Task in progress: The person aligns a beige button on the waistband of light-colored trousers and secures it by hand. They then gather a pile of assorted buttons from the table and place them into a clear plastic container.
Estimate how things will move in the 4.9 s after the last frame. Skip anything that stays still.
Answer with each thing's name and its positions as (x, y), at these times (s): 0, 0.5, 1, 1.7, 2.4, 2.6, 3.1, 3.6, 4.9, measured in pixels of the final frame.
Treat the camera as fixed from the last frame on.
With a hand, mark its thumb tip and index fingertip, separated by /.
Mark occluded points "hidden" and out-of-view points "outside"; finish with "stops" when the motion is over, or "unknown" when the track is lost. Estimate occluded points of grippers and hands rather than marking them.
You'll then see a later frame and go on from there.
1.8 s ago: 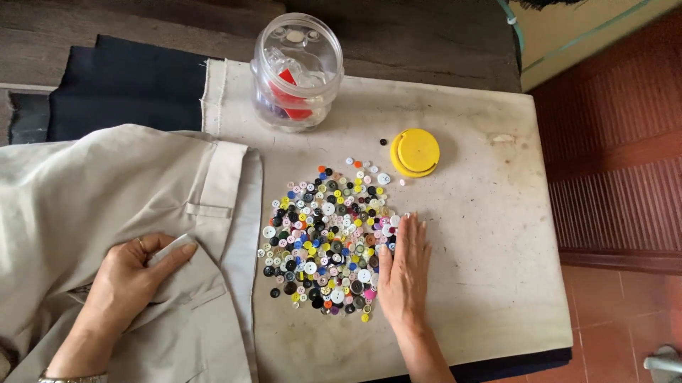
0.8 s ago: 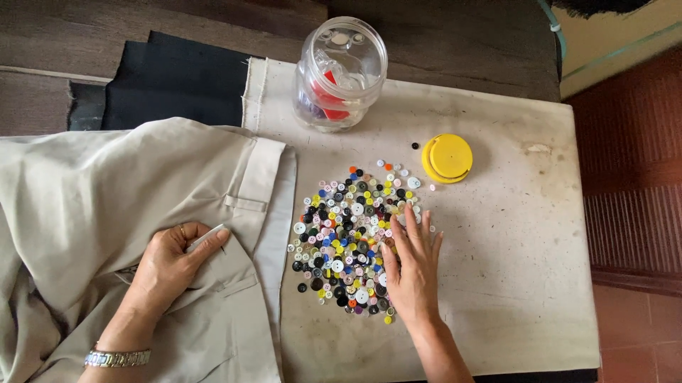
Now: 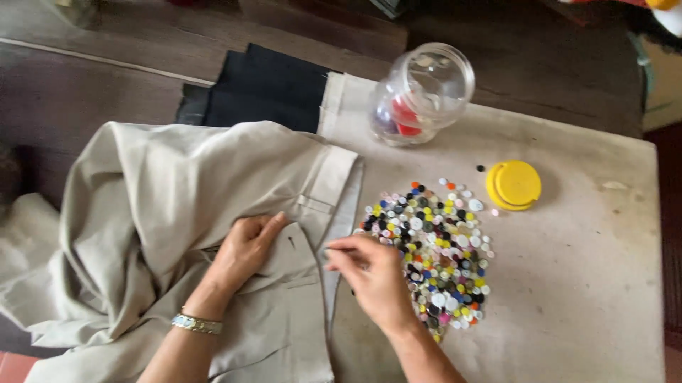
light beige trousers: (197, 245) (191, 244) (209, 224) (223, 215) (216, 220) (217, 222) (217, 220) (212, 223) (208, 231)
pile of assorted buttons: (432, 253) (432, 253) (432, 253) (412, 248) stops
dark grey button: (324, 254) (291, 245) (296, 244) hidden hidden hidden hidden hidden hidden
large white button: (416, 223) (416, 223) (416, 223) (416, 223) (423, 224) (420, 227) (418, 247) hidden hidden
right hand: (329, 257)/(326, 247) (297, 237)/(293, 238) (297, 249)/(301, 246) (424, 240)/(427, 223) (428, 227)/(425, 223) (426, 228)/(422, 226) (422, 242)/(417, 242) (377, 235)/(372, 233) (369, 235)/(373, 231)

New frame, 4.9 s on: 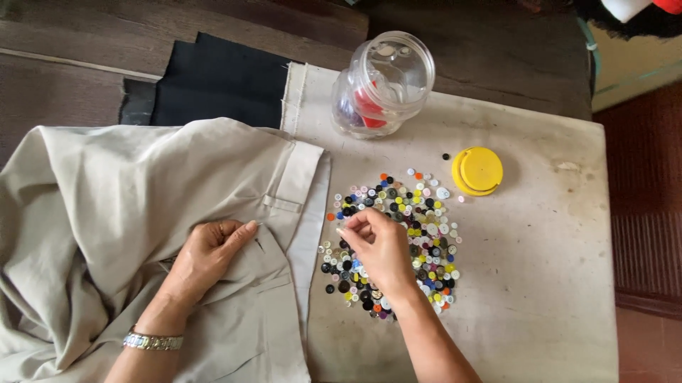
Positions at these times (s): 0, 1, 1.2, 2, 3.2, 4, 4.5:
light beige trousers: (168, 243) (137, 264) (135, 265) (140, 261) (148, 259) (183, 228) (184, 226)
pile of assorted buttons: (396, 245) (396, 245) (396, 245) (396, 245) (396, 245) (408, 245) (412, 245)
beige button: (341, 231) (254, 244) (253, 243) (257, 241) (258, 242) (255, 239) (246, 239)
left hand: (247, 224)/(244, 250) (241, 221)/(236, 258) (255, 249)/(246, 258) (253, 245)/(247, 257) (257, 242)/(252, 257) (253, 238)/(253, 250) (244, 239)/(245, 248)
right hand: (343, 232)/(346, 229) (259, 244)/(261, 239) (259, 243)/(260, 238) (395, 264)/(392, 254) (373, 276)/(378, 254) (323, 250)/(319, 233) (332, 247)/(333, 241)

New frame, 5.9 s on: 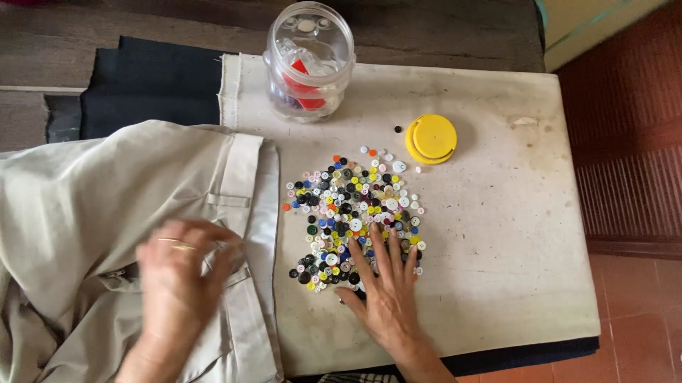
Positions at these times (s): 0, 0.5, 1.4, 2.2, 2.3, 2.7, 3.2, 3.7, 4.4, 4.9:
clear plastic jar: (308, 63) (308, 63) (308, 63) (308, 63) (308, 63) (308, 63) (308, 63) (307, 62) (278, 164) (287, 277)
left hand: (237, 249)/(229, 240) (324, 336)/(315, 329) (292, 289)/(304, 280) (305, 265)/(301, 273) (305, 265)/(301, 272) (317, 268)/(298, 265) (347, 282)/(330, 256) (304, 124)/(275, 12) (283, 224)/(236, 122) (285, 308)/(240, 239)
right hand: (333, 289)/(351, 240) (365, 251)/(361, 224) (425, 267)/(420, 255) (427, 266)/(423, 254) (423, 266)/(424, 247) (371, 252)/(394, 216) (351, 232)/(356, 213) (331, 248)/(343, 210) (347, 209)/(357, 220) (363, 201)/(370, 230)

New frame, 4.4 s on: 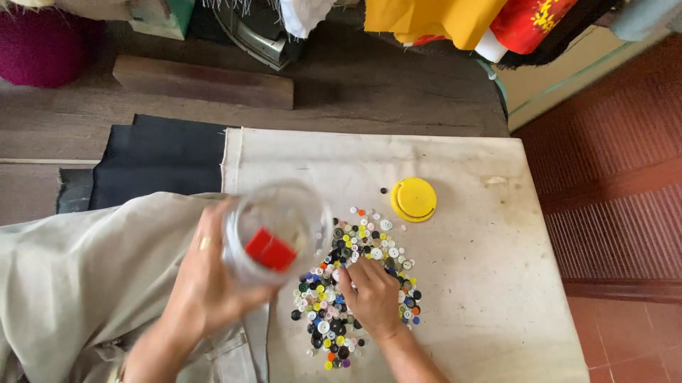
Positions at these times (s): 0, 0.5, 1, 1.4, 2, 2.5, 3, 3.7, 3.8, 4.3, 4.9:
clear plastic jar: (277, 234) (282, 338) (277, 339) (263, 334) (276, 346) (238, 344) (239, 337) (239, 340) stops
pile of assorted buttons: (352, 282) (344, 276) (371, 277) (371, 277) (371, 277) (337, 283) (340, 283) stops
left hand: (280, 289)/(241, 199) (280, 371)/(238, 302) (275, 349)/(255, 300) (254, 344)/(253, 311) outside/(243, 306) (239, 374)/(199, 308) (246, 382)/(203, 304) (250, 379)/(200, 306) stops
right hand: (339, 268)/(348, 278) (353, 263)/(360, 290) (302, 320)/(326, 344) (255, 363)/(284, 358) (381, 230)/(375, 206) (360, 216)/(356, 197) (367, 300)/(374, 283) (334, 306)/(346, 292) (336, 305)/(347, 299) (402, 298)/(403, 293) (333, 308)/(334, 298)

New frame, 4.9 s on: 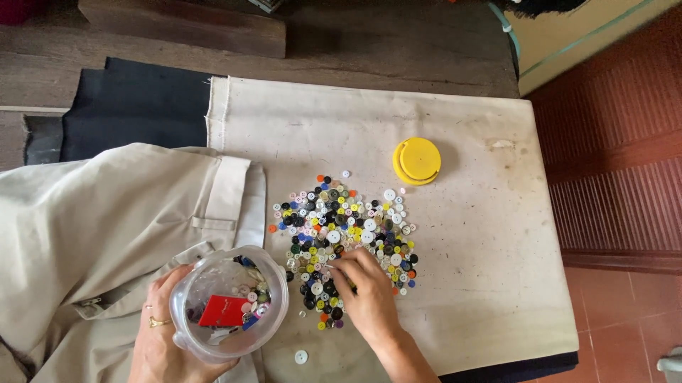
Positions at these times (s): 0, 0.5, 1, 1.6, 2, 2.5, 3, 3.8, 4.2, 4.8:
clear plastic jar: (229, 304) (232, 306) (232, 306) (237, 306) (242, 305) (238, 304) (246, 302) (270, 299) (298, 309) (267, 318)
pile of assorted buttons: (341, 245) (341, 245) (341, 245) (341, 245) (341, 245) (340, 246) (339, 244) (342, 238) (319, 229) (319, 229)
off-white button: (331, 266) (359, 267) (353, 271) (359, 269) hidden hidden hidden hidden hidden hidden
left hand: (247, 341)/(188, 267) (245, 345)/(190, 270) (248, 347)/(189, 272) (249, 349)/(191, 269) (252, 341)/(201, 272) (253, 345)/(194, 269) (254, 343)/(198, 268) (275, 347)/(219, 266) (282, 364)/(253, 274) (282, 362)/(233, 275)
right hand: (330, 272)/(331, 262) (358, 272)/(359, 260) (353, 278)/(348, 261) (366, 271)/(365, 265) (261, 309)/(255, 293) (394, 261)/(410, 231) (348, 242)/(363, 206) (362, 208)/(362, 222) (351, 231)/(350, 272) (301, 315)/(265, 315)

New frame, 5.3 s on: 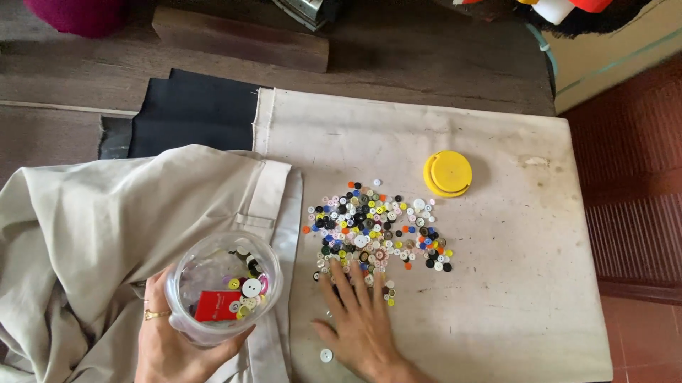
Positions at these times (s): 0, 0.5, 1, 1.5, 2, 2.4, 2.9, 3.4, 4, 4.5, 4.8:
clear plastic jar: (224, 289) (267, 305) (326, 320) (316, 316) (288, 315) (290, 315) (304, 312) (306, 313) (306, 313) (312, 313) (311, 314)
pile of assorted buttons: (369, 234) (382, 228) (377, 230) (378, 229) (379, 233) (379, 233) (374, 228) (369, 230) (367, 227) (366, 225) (361, 224)
left hand: (249, 334)/(189, 264) (264, 354)/(221, 274) (306, 359)/(286, 278) (308, 359)/(274, 276) (298, 360)/(270, 273) (306, 350)/(269, 274) (311, 354)/(269, 272) (309, 355)/(270, 272) (307, 356)/(270, 273) stops
right hand: (312, 322)/(322, 276) (331, 270)/(327, 257) (338, 245)/(339, 253) (350, 237)/(355, 256) (285, 296)/(317, 318) (307, 318)/(305, 306) (372, 282)/(422, 228) (382, 237)/(390, 226) (382, 231)/(391, 240) (397, 219)/(403, 240) (363, 249)/(360, 288)

